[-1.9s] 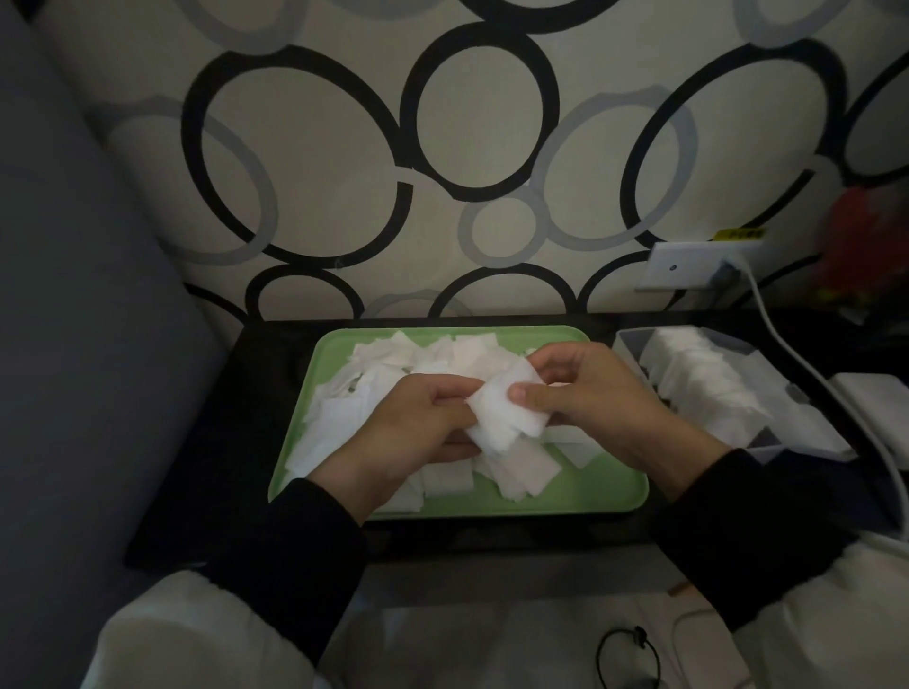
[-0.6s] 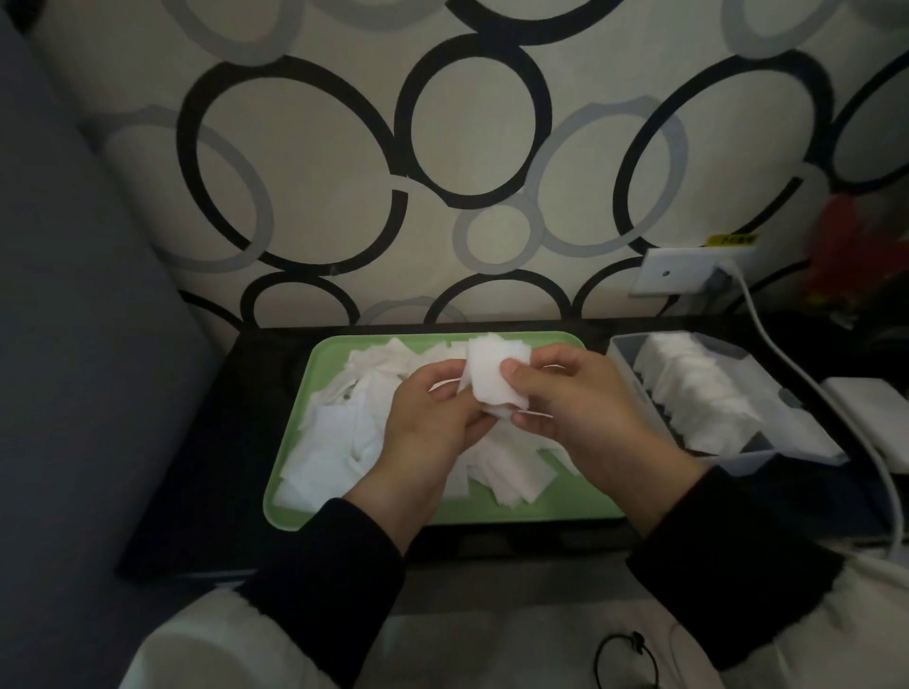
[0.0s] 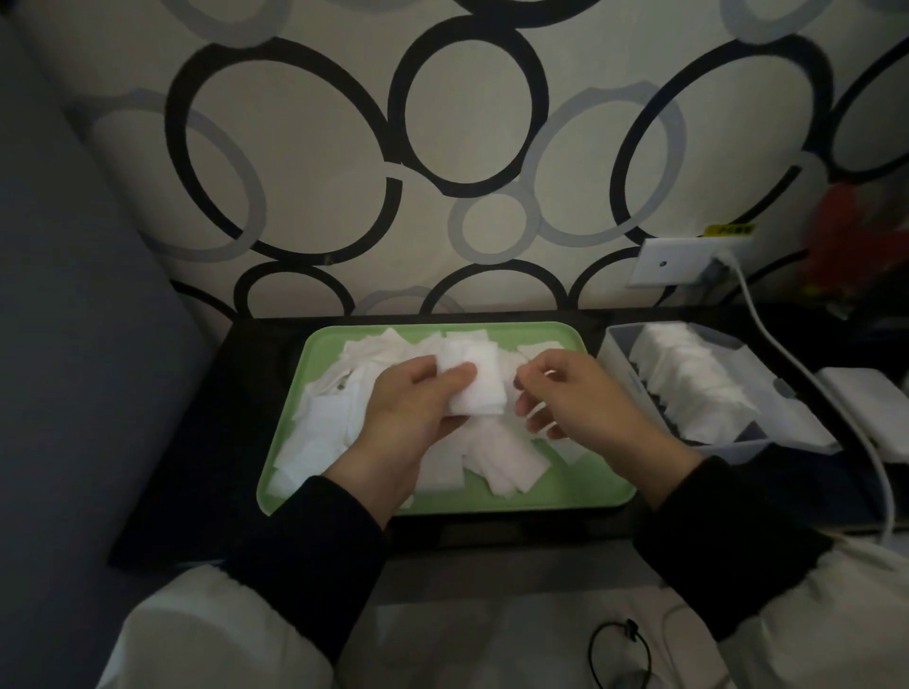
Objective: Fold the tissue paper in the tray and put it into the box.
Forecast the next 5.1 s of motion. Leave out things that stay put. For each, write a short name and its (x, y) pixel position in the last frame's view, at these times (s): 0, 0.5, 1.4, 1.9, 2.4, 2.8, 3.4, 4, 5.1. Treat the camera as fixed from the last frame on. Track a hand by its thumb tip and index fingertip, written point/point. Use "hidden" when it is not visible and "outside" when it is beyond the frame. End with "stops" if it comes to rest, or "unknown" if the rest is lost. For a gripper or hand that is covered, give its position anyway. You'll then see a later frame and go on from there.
stack of white tissue squares: (473, 378) (454, 383) (484, 394) (486, 396) (490, 397) (486, 389) (503, 387) (638, 401) (753, 410)
white tissue square: (517, 462) (514, 462) (526, 384) (521, 387) (516, 388) (529, 340) (509, 378) hidden hidden
left hand: (468, 365)/(471, 360) (450, 366)/(453, 361) (486, 387)/(486, 386) (459, 359)/(478, 370) (483, 377)/(493, 375) (479, 394)/(482, 378) (497, 383)/(508, 367) (643, 415)/(631, 373) (699, 417)/(732, 388)
right hand: (517, 368)/(516, 388) (512, 458)/(518, 427) (521, 379)/(512, 377) (516, 383)/(523, 379) (513, 380)/(518, 378) (535, 341)/(532, 338) (514, 373)/(522, 372) (625, 412)/(618, 366) (763, 427)/(758, 397)

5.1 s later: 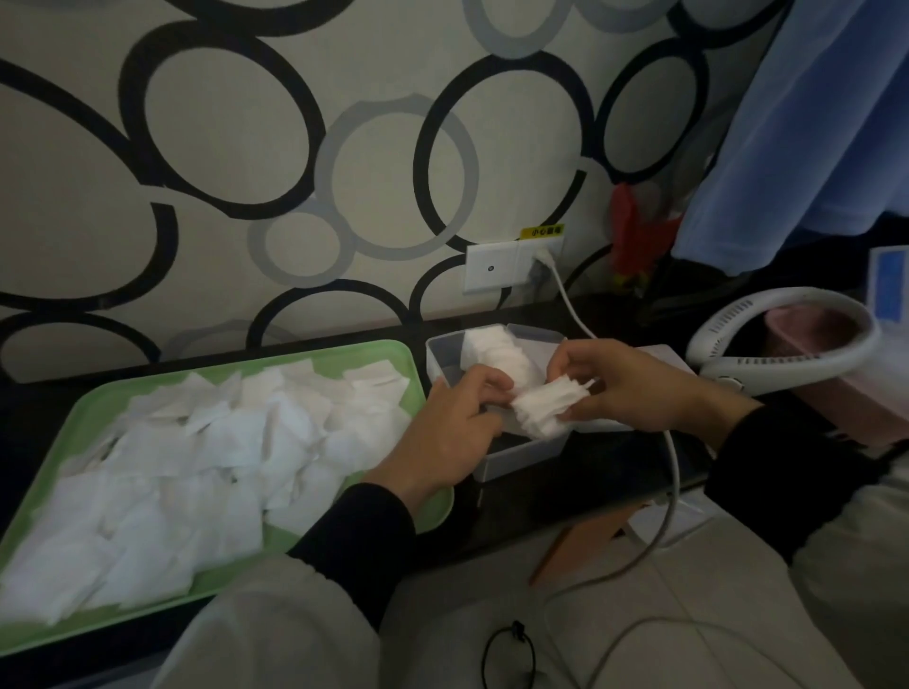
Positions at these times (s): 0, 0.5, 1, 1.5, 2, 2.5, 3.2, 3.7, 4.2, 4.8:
stack of white tissue squares: (548, 405) (522, 421) (527, 430) stops
stack of white tissue squares: hidden hidden hidden hidden (381, 444) (314, 439) (234, 441) (228, 444) (236, 449) (273, 458)
white tissue square: hidden hidden hidden hidden hidden hidden (369, 450) (364, 449) (360, 417) (282, 456)
left hand: (497, 422)/(522, 388) (490, 430)/(508, 383) (420, 421)/(437, 383) (208, 478)/(231, 451) (200, 474)/(222, 456) (256, 459)/(252, 431) (228, 427)/(231, 416) (216, 435)/(220, 419) (225, 439)/(221, 428) (263, 438)/(276, 431)
right hand: (561, 419)/(552, 391) (541, 413)/(516, 393) (509, 370)/(484, 373) (381, 442)/(381, 415) (363, 442)/(384, 418) (321, 418)/(316, 417) (375, 426)/(369, 413) (357, 463)/(364, 440) (344, 391)/(360, 404) (279, 445)/(290, 438)

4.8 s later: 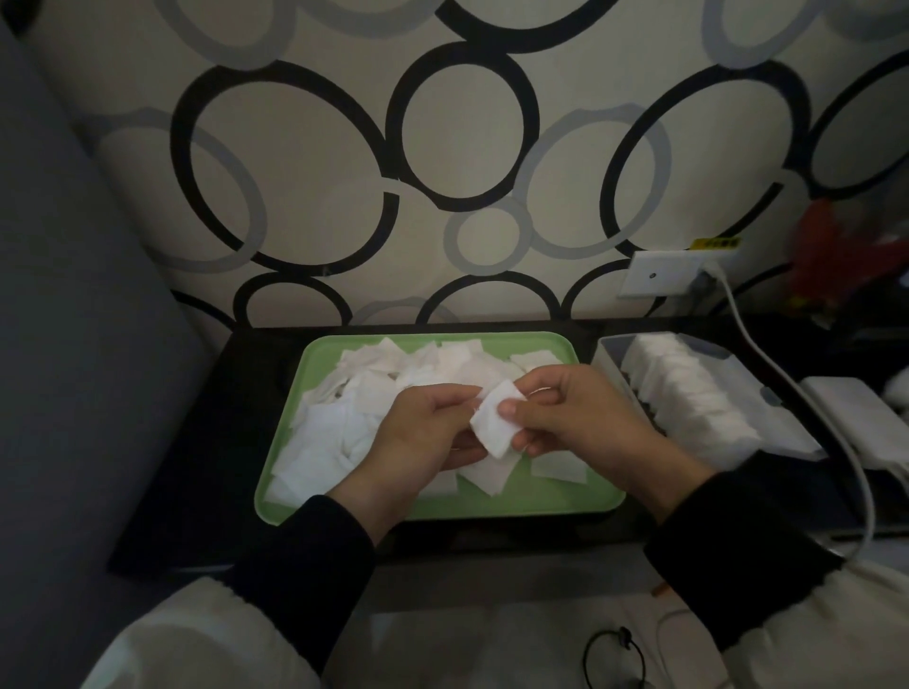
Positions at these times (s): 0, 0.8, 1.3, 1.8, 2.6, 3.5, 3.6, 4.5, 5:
stack of white tissue squares: (493, 418) (492, 399) (490, 397) (478, 399) (497, 399) (472, 373) (469, 373) (502, 398) (468, 391)
white tissue square: (560, 465) (552, 456) (557, 435) (515, 403) hidden hidden hidden hidden hidden
white tissue square: hidden (540, 362) (540, 362) (540, 362) (540, 362) (531, 361) (529, 360) (507, 397) hidden
left hand: (487, 399)/(501, 396) (487, 399)/(481, 382) (485, 394)/(484, 384) (482, 401)/(477, 391) (477, 400)/(496, 387) (464, 352)/(464, 355) (462, 352)/(462, 355) (475, 379)/(487, 386) (444, 376)/(467, 368)
right hand: (500, 408)/(502, 404) (553, 468)/(543, 411) (542, 444)/(554, 441) (499, 415)/(499, 390) (480, 389)/(496, 401) (547, 373)/(528, 375) (549, 373)/(527, 371) (523, 379)/(516, 376) (481, 373)/(486, 372)

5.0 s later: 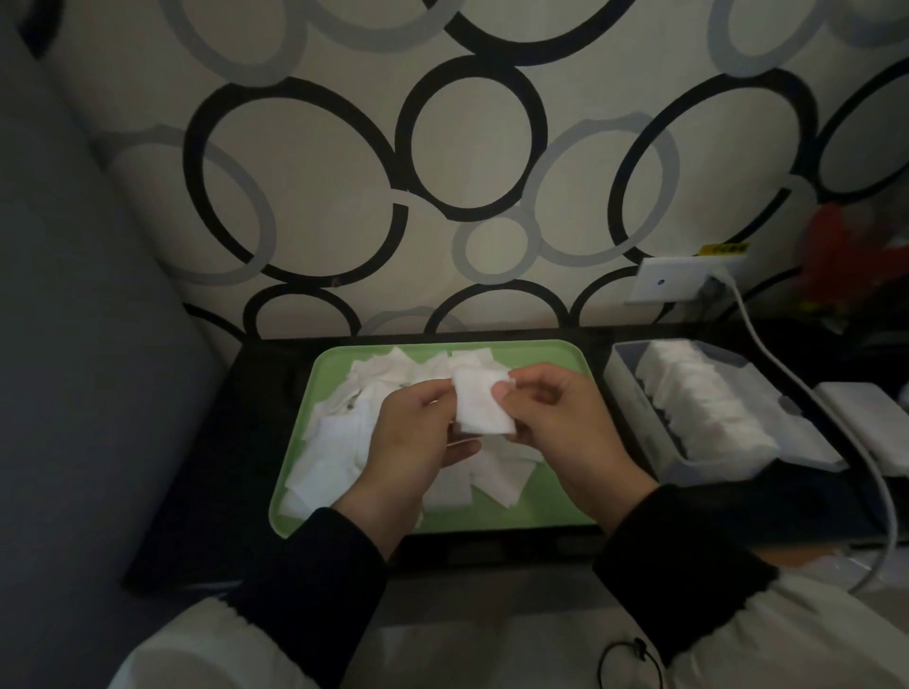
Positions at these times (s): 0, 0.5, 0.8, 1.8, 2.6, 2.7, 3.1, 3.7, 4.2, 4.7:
stack of white tissue squares: (483, 402) (497, 407) (495, 386) (506, 390) (504, 403) (523, 415) (529, 422) (501, 391) stops
white tissue square: hidden hidden (558, 388) (555, 393) (547, 408) (541, 417) (536, 423) hidden hidden hidden
white tissue squares: hidden hidden hidden hidden hidden hidden hidden (548, 398) (551, 395) (563, 384)
left hand: (458, 387)/(481, 379) (498, 391)/(497, 383) (495, 370)/(490, 362) (505, 371)/(504, 365) (515, 390)/(513, 384) (529, 395)/(529, 390) (520, 378)/(538, 396) (494, 375)/(499, 366) stops
right hand: (496, 384)/(500, 383) (518, 389)/(523, 393) (590, 384)/(576, 365) (569, 387)/(579, 399) (558, 400)/(554, 389) (552, 409)/(549, 393) (543, 418)/(550, 400) (569, 393)/(566, 367) (554, 414)/(564, 389) (574, 386)/(577, 363)

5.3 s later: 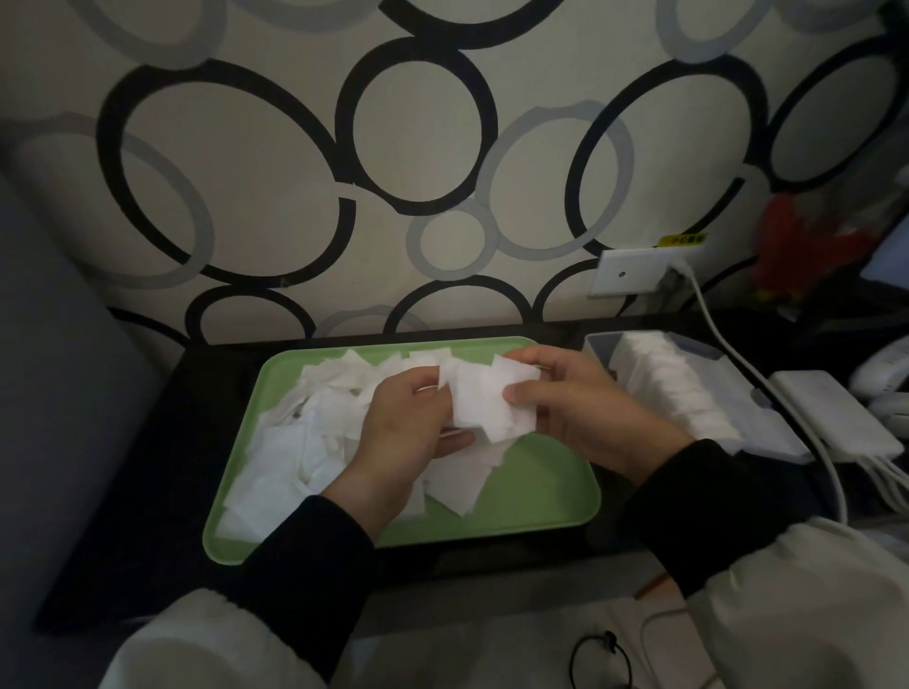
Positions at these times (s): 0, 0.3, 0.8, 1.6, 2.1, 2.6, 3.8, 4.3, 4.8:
stack of white tissue squares: (473, 396) (477, 395) (472, 389) (469, 387) (467, 385) (479, 402) (266, 446) (312, 430) (379, 424)
white tissue squares: (508, 396) (506, 392) (498, 386) (488, 377) (520, 362) (486, 399) hidden hidden hidden
white tissue square: hidden hidden hidden hidden hidden hidden (386, 476) (392, 426) (394, 428)
left hand: (460, 381)/(478, 369) (453, 377)/(466, 369) (458, 377)/(461, 369) (457, 380)/(464, 368) (461, 384)/(459, 371) (471, 394)/(475, 374) (252, 432)/(261, 418) (307, 414)/(306, 402) (368, 413)/(373, 399)
right hand: (502, 395)/(493, 367) (500, 391)/(499, 365) (503, 384)/(510, 366) (495, 386)/(501, 358) (514, 368)/(519, 358) (488, 410)/(496, 390) (372, 496)/(408, 445) (401, 411)/(399, 399) (396, 414)/(410, 405)

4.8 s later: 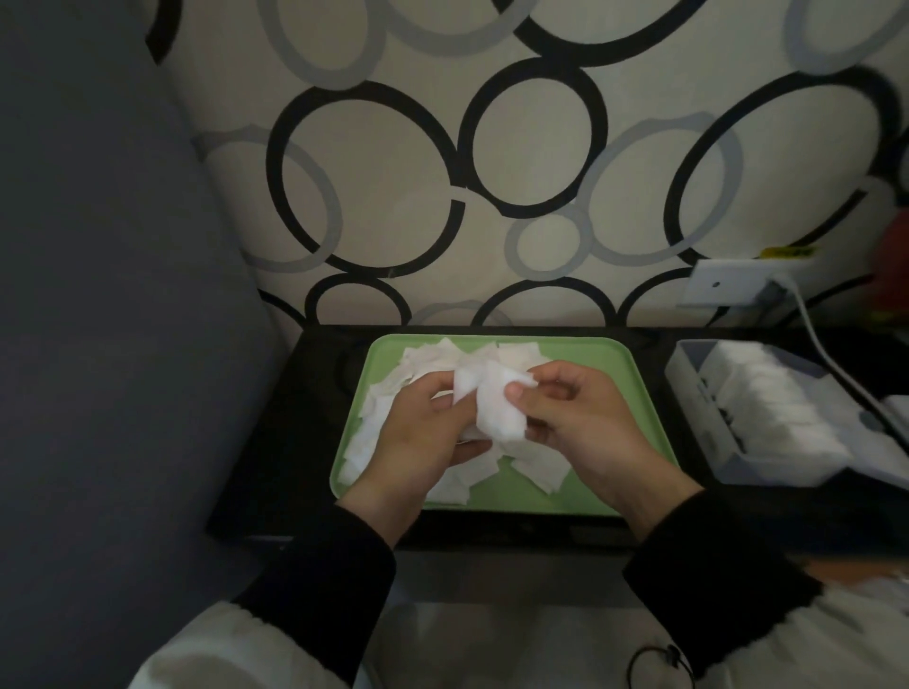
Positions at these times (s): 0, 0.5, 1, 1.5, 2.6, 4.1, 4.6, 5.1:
stack of white tissue squares: (490, 398) (490, 398) (493, 404) (495, 406) (508, 411) (772, 351) (718, 357) (690, 367)
white tissue square: hidden hidden (564, 435) (564, 435) (575, 396) hidden hidden hidden
left hand: (484, 386)/(485, 376) (487, 387)/(487, 378) (484, 387)/(485, 382) (486, 390)/(489, 386) (505, 397)/(506, 394) (691, 412)/(692, 403) (736, 431)/(738, 414) (735, 439)/(736, 414)
right hand: (507, 391)/(517, 385) (552, 369)/(555, 400) (565, 457)/(567, 426) (577, 449)/(571, 442) (577, 401)/(566, 386) (784, 346)/(785, 328) (730, 349)/(720, 332) (705, 348)/(686, 338)

